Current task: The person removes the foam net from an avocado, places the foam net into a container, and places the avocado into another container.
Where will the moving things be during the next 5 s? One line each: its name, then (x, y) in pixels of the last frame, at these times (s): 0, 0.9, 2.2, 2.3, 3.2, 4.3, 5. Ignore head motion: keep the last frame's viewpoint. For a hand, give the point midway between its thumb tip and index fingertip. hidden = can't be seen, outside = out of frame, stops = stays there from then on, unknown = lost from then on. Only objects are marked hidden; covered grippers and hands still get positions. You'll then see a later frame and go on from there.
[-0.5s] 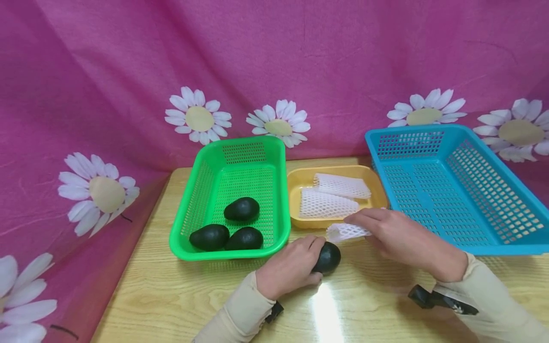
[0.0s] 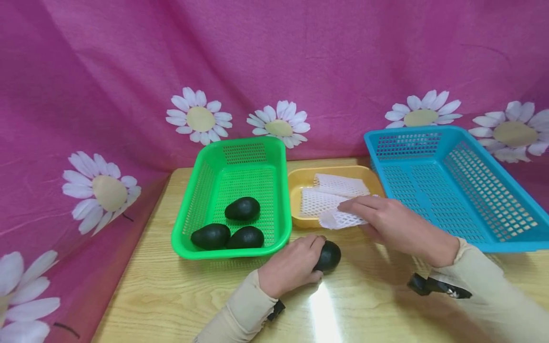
white foam net sleeve: (344, 218) (336, 184) (334, 187) (333, 187) (334, 189) (343, 189) (343, 189)
right hand: (351, 214) (341, 179) (333, 189) (332, 190) (327, 193) (323, 202) (322, 222)

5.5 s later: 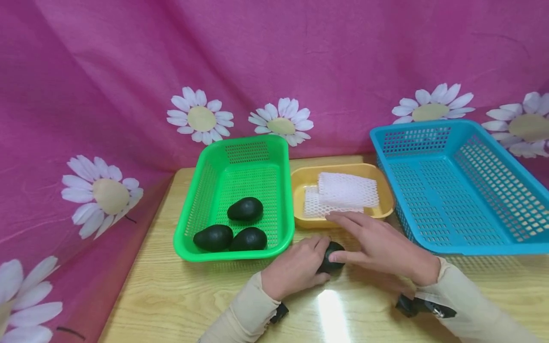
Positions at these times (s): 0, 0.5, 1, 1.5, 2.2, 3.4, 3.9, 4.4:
dark green avocado: (330, 256) (333, 257) (337, 255) (334, 246) (315, 233) (271, 221) stops
left hand: (332, 254) (333, 256) (338, 252) (333, 243) (317, 229) (277, 218) stops
right hand: (329, 234) (331, 237) (332, 235) (334, 231) (330, 229) (305, 223) (296, 220) (288, 220)

